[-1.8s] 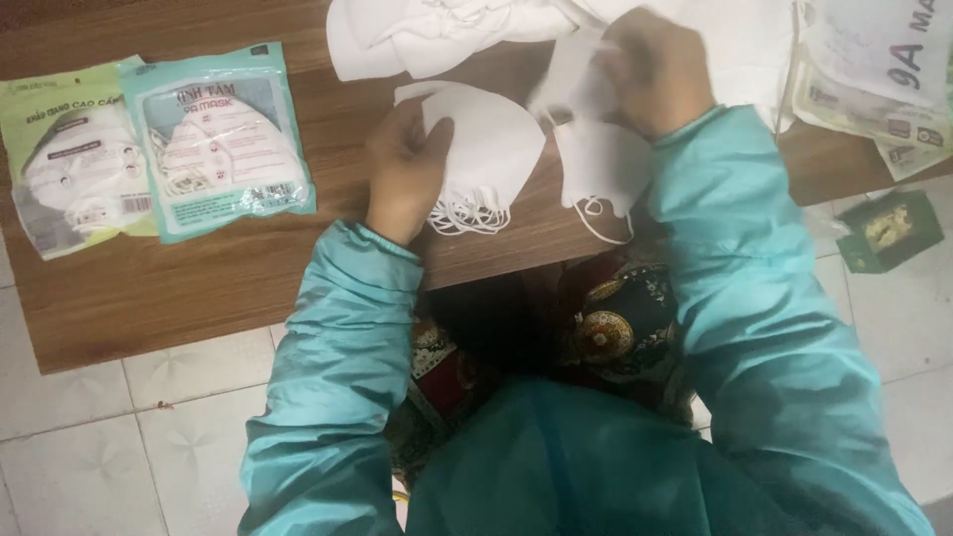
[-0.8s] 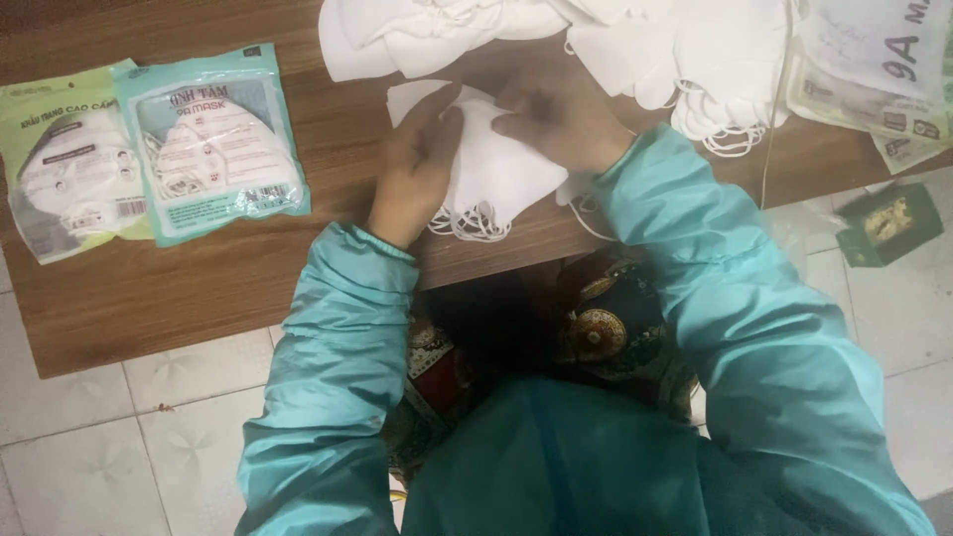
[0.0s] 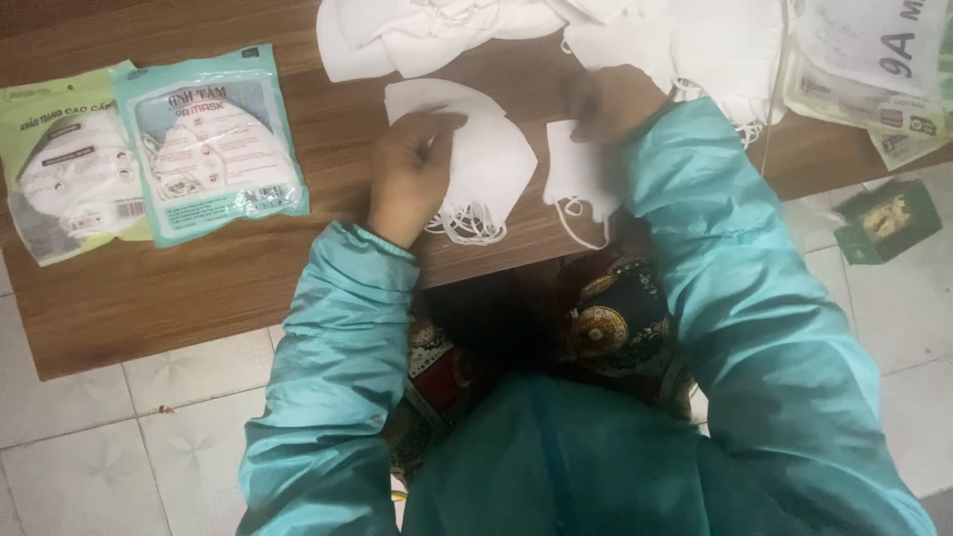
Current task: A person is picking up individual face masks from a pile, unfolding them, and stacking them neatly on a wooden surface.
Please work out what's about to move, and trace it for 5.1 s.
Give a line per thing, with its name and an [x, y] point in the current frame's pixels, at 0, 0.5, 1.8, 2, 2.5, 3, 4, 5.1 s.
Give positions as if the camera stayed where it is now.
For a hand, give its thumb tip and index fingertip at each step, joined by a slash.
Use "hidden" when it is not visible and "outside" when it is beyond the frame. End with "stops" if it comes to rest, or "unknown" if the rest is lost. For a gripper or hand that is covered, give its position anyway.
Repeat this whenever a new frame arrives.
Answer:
white face mask: [582, 167] [595, 159] [612, 50] hidden hidden hidden hidden hidden
white face mask: hidden hidden hidden hidden [534, 61] [546, 69] [550, 81] [550, 81]
left hand: [447, 134]/[460, 118] [445, 135]/[454, 115] [440, 120]/[436, 111] [437, 115]/[428, 110] [435, 116]/[426, 112] [428, 115]/[418, 110] [444, 119]/[435, 109] [439, 117]/[441, 103]
right hand: [589, 139]/[580, 110] [589, 128]/[585, 115] [590, 21]/outside outside [559, 78]/[594, 73] [590, 39]/[618, 78] [627, 76]/[622, 18] outside

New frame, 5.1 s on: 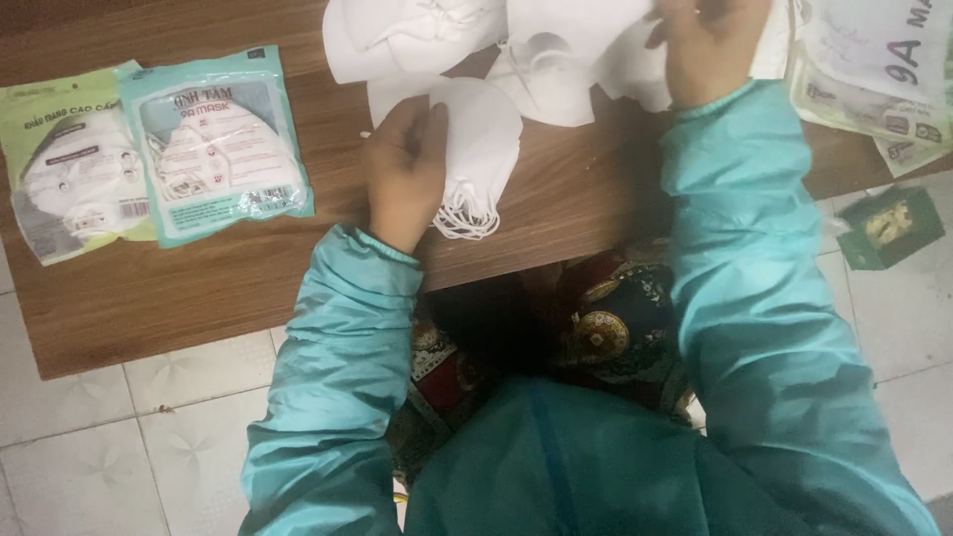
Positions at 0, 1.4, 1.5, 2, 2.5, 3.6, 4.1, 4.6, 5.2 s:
white face mask: [581, 33] [491, 161] [494, 154] [501, 150] hidden hidden hidden hidden hidden
white face mask: [551, 86] [551, 86] [551, 86] [551, 86] [548, 71] [579, 71] [544, 81] [553, 93] [586, 67]
left hand: [442, 118]/[444, 104] [460, 133]/[465, 112] [462, 126]/[466, 109] [463, 124]/[471, 105] [425, 107]/[414, 84] [410, 104]/[414, 84] [413, 104]/[414, 83] [416, 106]/[414, 87] [420, 107]/[421, 89]
right hand: outside [493, 130]/[483, 95] [504, 112]/[505, 94] [502, 107]/[514, 102] [556, 37]/[558, 29] [607, 30]/[592, 21] [560, 94]/[556, 8] [578, 114]/[566, 18] [600, 42]/[630, 13]

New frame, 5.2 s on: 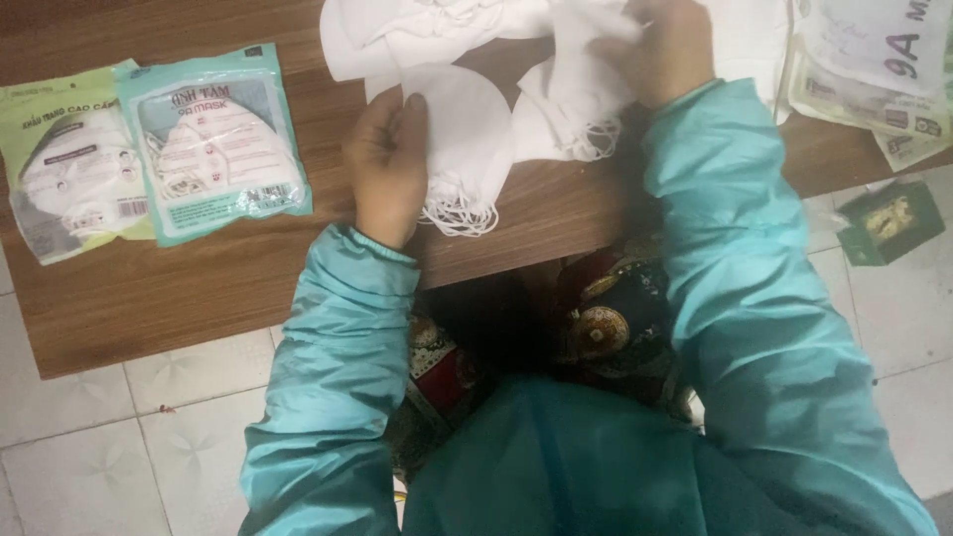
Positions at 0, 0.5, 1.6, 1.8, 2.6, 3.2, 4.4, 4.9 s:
white face mask: [587, 67] [505, 130] hidden hidden hidden hidden hidden hidden
white face mask: hidden hidden [561, 101] [563, 103] [600, 72] [507, 135] hidden hidden
left hand: [419, 108]/[421, 90] [437, 115]/[433, 98] [422, 108]/[425, 95] [423, 111]/[428, 96] [425, 109]/[425, 97] [448, 122]/[447, 107] [434, 120]/[436, 104] [435, 121]/[434, 103]
right hand: [600, 41]/[631, 13] [522, 111]/[496, 45] [574, 106]/[575, 48] [580, 104]/[586, 69] [598, 70]/[623, 35] [502, 140]/[462, 70] [565, 133]/[548, 75] [565, 128]/[568, 77]

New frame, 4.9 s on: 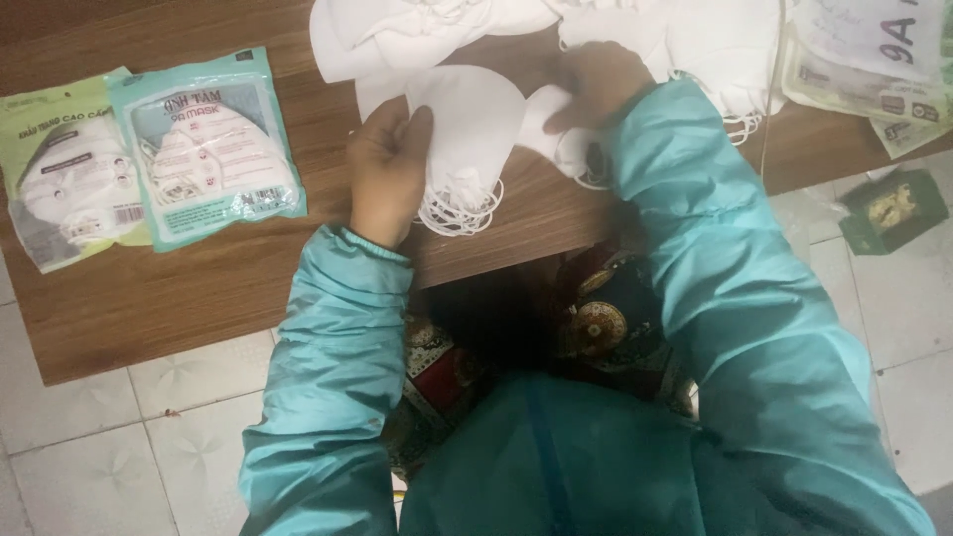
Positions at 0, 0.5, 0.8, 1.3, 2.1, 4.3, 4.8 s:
stack of white face masks: [465, 137] [463, 134] [460, 145] [459, 141] [461, 137] [445, 107] [446, 113]
white face mask: [563, 131] [575, 60] [488, 96] [477, 119] hidden hidden hidden
white face mask: hidden [550, 87] [528, 126] [562, 75] [540, 103] hidden hidden
left hand: [425, 119]/[424, 101] [421, 116]/[422, 99] [422, 113]/[425, 98] [421, 110]/[429, 101] [418, 116]/[419, 97] [426, 94]/[434, 95] [427, 103]/[438, 98]
right hand: [559, 122]/[562, 71] [592, 4]/outside [514, 72]/[509, 33] [487, 114]/[481, 89] [553, 108]/[550, 50] unknown

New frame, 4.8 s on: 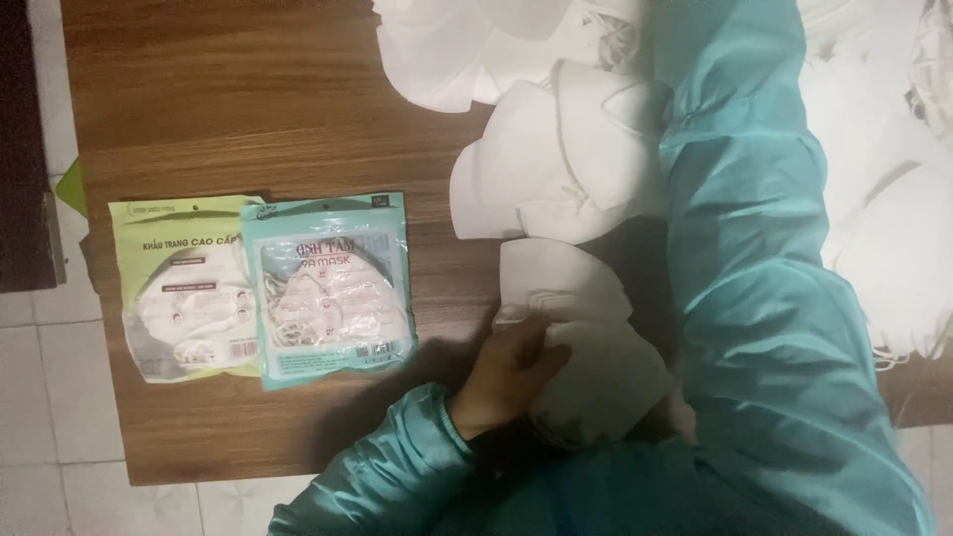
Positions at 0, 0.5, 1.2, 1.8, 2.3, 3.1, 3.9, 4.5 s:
stack of white face masks: [587, 354] [579, 350] [552, 344] [560, 326] [567, 336] [573, 351] [569, 358] [582, 373]
bunch of folded white face masks: hidden [810, 444] outside outside outside outside stops
white face mask: hidden hidden hidden hidden [704, 329] [694, 327] [731, 388] [640, 408]
left hand: [571, 346]/[576, 326] [560, 332]/[552, 318] [485, 341]/[490, 318] [510, 332]/[506, 299] [524, 333]/[519, 302] [538, 344]/[518, 295] [540, 353]/[548, 335] [567, 367]/[567, 345]

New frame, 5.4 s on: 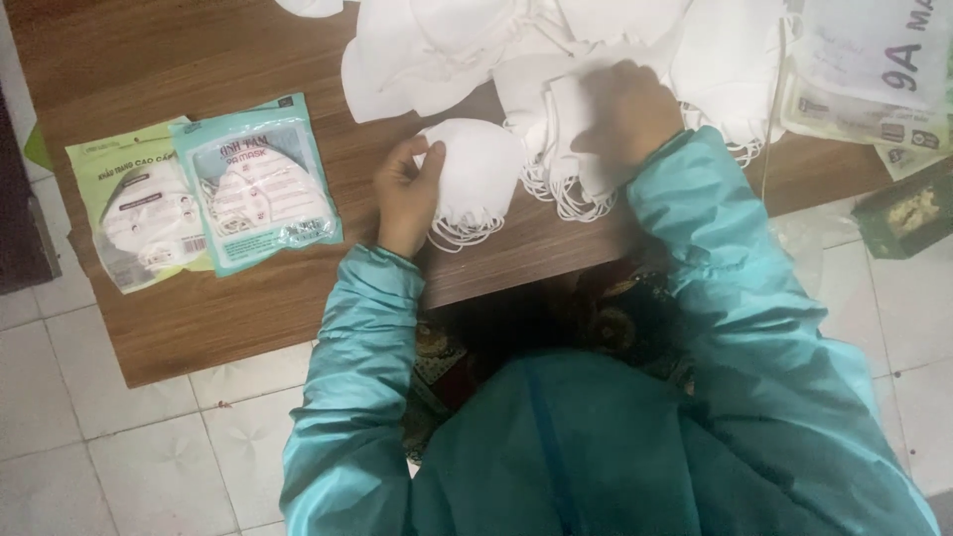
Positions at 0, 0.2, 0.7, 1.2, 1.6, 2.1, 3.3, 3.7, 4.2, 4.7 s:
stack of white face masks: [472, 171] [473, 174] [472, 170] [470, 167] [460, 174] [458, 175] [464, 169] [467, 176] [443, 174] [442, 173]
white face mask: [593, 137] [595, 137] [584, 145] [578, 133] [516, 185] [514, 192] hidden hidden hidden hidden
white face mask: hidden hidden hidden hidden hidden hidden [576, 147] [562, 166] [512, 180] [513, 198]
left hand: [439, 151]/[435, 145] [440, 154]/[436, 147] [436, 150]/[429, 142] [431, 152]/[425, 135] [468, 171]/[469, 156] [477, 174]/[486, 163] [416, 151]/[413, 139] [444, 162]/[435, 145] [467, 176]/[466, 153] [476, 183]/[479, 163]
right hand: [585, 142]/[585, 79] [583, 147]/[582, 66] [579, 129]/[587, 102] [579, 96]/[580, 84] [523, 163]/[519, 146] [505, 171]/[505, 160] [583, 110]/[586, 83] [567, 145]/[562, 128] [521, 146]/[519, 133] [508, 157]/[503, 140]

